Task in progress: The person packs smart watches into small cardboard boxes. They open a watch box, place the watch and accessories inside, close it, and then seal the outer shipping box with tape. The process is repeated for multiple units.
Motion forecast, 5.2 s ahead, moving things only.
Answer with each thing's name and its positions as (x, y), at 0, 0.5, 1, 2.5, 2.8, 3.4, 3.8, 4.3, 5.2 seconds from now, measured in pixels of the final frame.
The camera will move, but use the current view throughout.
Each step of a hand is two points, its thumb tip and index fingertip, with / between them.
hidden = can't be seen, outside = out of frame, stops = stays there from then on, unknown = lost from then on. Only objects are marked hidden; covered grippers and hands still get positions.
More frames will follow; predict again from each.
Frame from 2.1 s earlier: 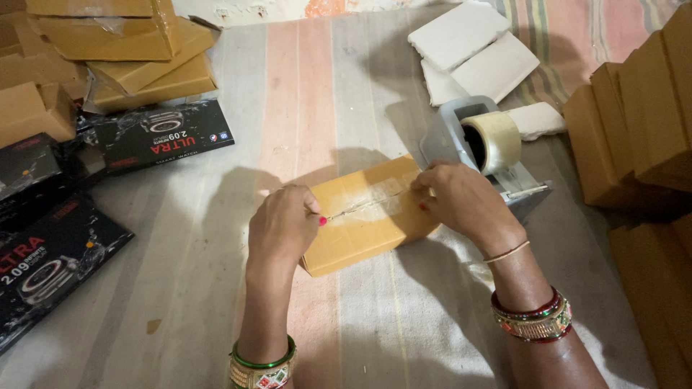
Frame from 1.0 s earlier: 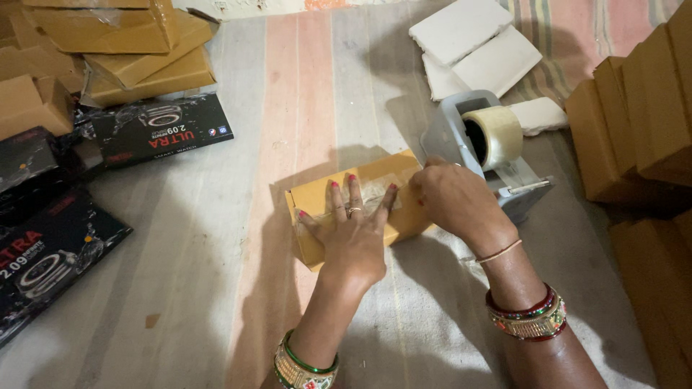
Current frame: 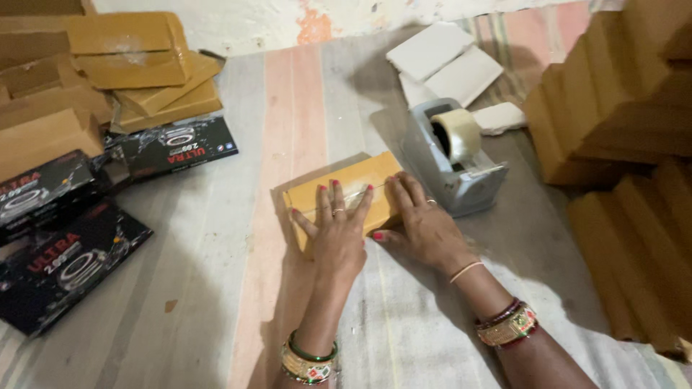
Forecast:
strip of clear tape: hidden hidden hidden (483, 179) (484, 180) (486, 187) (463, 214) (420, 218) (342, 196)
left hand: (346, 236)/(370, 187) (370, 235)/(368, 190) (370, 236)/(368, 188) (370, 234)/(369, 188) (370, 234)/(368, 191) (369, 233)/(368, 190) (369, 235)/(367, 190) (367, 236)/(344, 202) (362, 236)/(323, 182)
right hand: (379, 239)/(396, 183) (381, 237)/(393, 179) (456, 171)/(482, 154) (488, 190)/(489, 190) (485, 191)/(488, 192) (486, 194)/(494, 200) (468, 218)/(466, 220) (427, 225)/(422, 221) (343, 187)/(349, 182)

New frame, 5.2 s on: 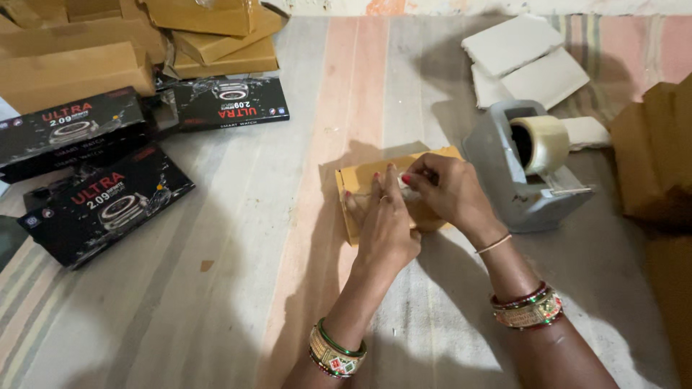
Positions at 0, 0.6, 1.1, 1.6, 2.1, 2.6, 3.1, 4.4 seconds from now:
left hand: (415, 235)/(384, 167) (420, 236)/(375, 162) (416, 238)/(378, 165) (420, 235)/(373, 163) (423, 253)/(383, 170) (409, 246)/(375, 170) (414, 245)/(389, 170) (363, 190)/(332, 180)
right hand: (407, 178)/(413, 173) (410, 189)/(413, 187) (402, 195)/(433, 153) (417, 172)/(454, 138) (397, 217)/(387, 169) (392, 196)/(393, 163) (401, 185)/(412, 151) (437, 171)/(465, 149)

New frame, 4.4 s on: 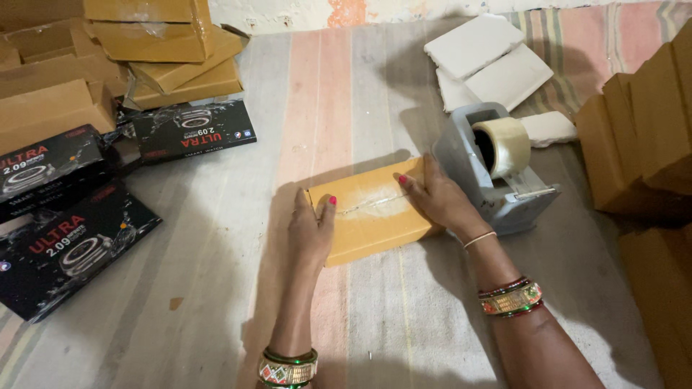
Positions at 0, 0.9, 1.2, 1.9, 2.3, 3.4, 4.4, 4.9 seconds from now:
small brown cardboard shipping box: (373, 211) (367, 189) (376, 191) (383, 224) stops
left hand: (330, 202)/(300, 194) (329, 207)/(292, 166) (320, 226)/(320, 187) (359, 225)/(323, 188) (352, 226)/(327, 191) (327, 231)/(316, 192) (317, 233)/(309, 225) (320, 236)/(318, 231)
right hand: (401, 177)/(430, 151) (408, 166)/(408, 149) (475, 128)/(438, 150) (361, 200)/(372, 163) (369, 192)/(373, 161) (396, 206)/(401, 164) (432, 198)/(431, 192) (429, 199)/(436, 201)

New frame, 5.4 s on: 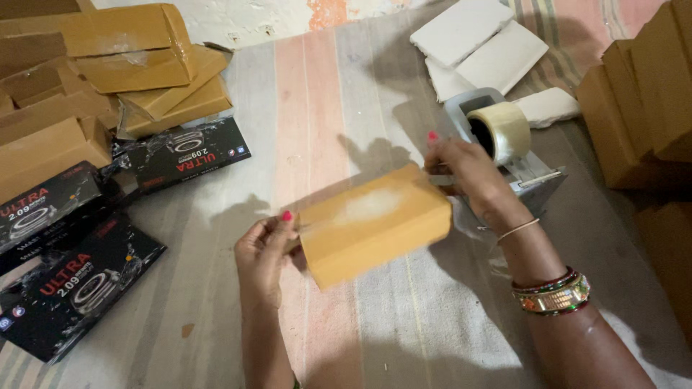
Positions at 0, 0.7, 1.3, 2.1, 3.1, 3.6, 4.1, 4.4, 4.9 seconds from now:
small brown cardboard shipping box: (374, 225) (381, 232) (381, 222) (390, 224) (385, 235) (384, 235) (379, 237) (382, 236) (383, 233)
left hand: (288, 219)/(290, 224) (278, 211)/(286, 187) (363, 218)/(347, 189) (365, 220)/(348, 185) (351, 215)/(330, 189) (351, 217)/(332, 191) (350, 221)/(331, 199) (353, 215)/(329, 190) (351, 215)/(327, 194)
right hand: (434, 141)/(425, 159) (444, 145)/(410, 133) (361, 202)/(354, 166) (390, 182)/(394, 145) (385, 190)/(391, 153) (382, 192)/(393, 154) (362, 207)/(362, 169) (401, 177)/(408, 148) (357, 217)/(355, 189)

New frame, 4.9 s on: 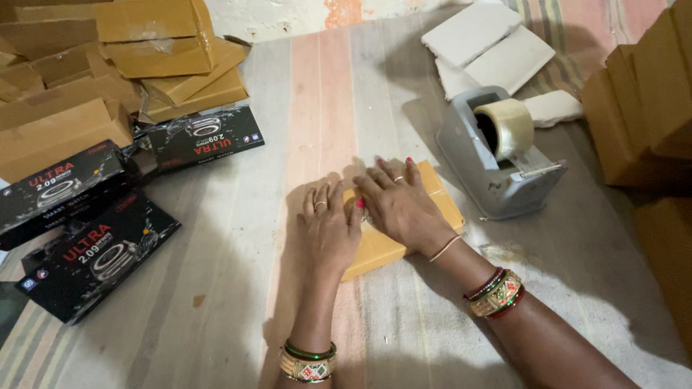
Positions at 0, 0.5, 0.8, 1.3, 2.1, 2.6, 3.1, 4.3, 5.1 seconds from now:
small brown cardboard shipping box: (387, 220) (383, 222) (385, 219) (382, 225) (427, 269) (419, 261) (431, 247) (424, 246) (418, 248)
left hand: (358, 203)/(336, 184) (354, 205)/(335, 185) (337, 195)/(327, 182) (334, 215)/(307, 192) (381, 281)/(362, 219) (380, 273)/(351, 229) (400, 281)/(353, 199) (337, 211)/(350, 225) (338, 218)/(348, 229)
right hand: (364, 203)/(363, 178) (388, 173)/(394, 152) (414, 170)/(432, 150) (431, 201)/(441, 177) (476, 277)/(487, 221) (474, 297)/(479, 244) (469, 285)/(497, 220) (442, 281)/(492, 238) (452, 297)/(470, 233)

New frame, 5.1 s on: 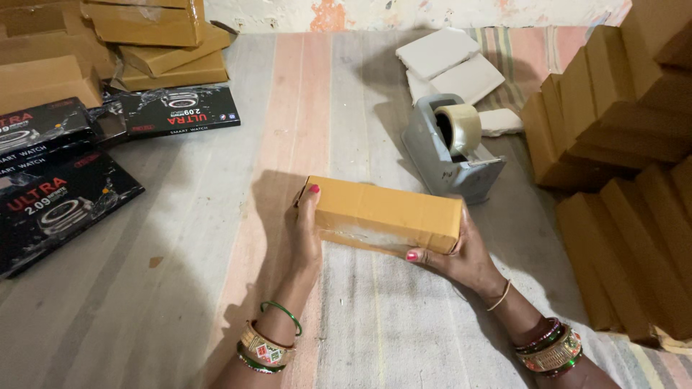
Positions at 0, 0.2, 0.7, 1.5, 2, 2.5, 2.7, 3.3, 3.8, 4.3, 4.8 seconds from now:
small brown cardboard shipping box: (383, 218) (386, 216) (379, 220) (385, 221) (527, 267) (543, 263) (528, 248) stops
black Ultra smart watch box: (58, 212) (58, 212) (58, 212) (58, 212) (58, 212) (58, 212) (58, 212) (76, 190) (382, 177) (373, 183) (372, 181)
left hand: (314, 189)/(322, 201) (313, 191)/(321, 196) (299, 193)/(315, 179) (324, 201)/(310, 168) (357, 210)/(335, 180) (264, 178)/(259, 178) (149, 182)/(162, 183) (109, 178)/(132, 185) (369, 201)/(377, 229) (356, 207)/(369, 208) (358, 203)/(367, 188)
right hand: (410, 256)/(426, 205) (415, 256)/(431, 195) (415, 238)/(420, 207) (438, 221)/(432, 203) (570, 313)/(574, 294) (534, 315)/(539, 301) (479, 297)/(479, 282) (355, 258)/(356, 242) (378, 224)/(395, 199) (380, 239)/(398, 199) (388, 230)/(391, 196)

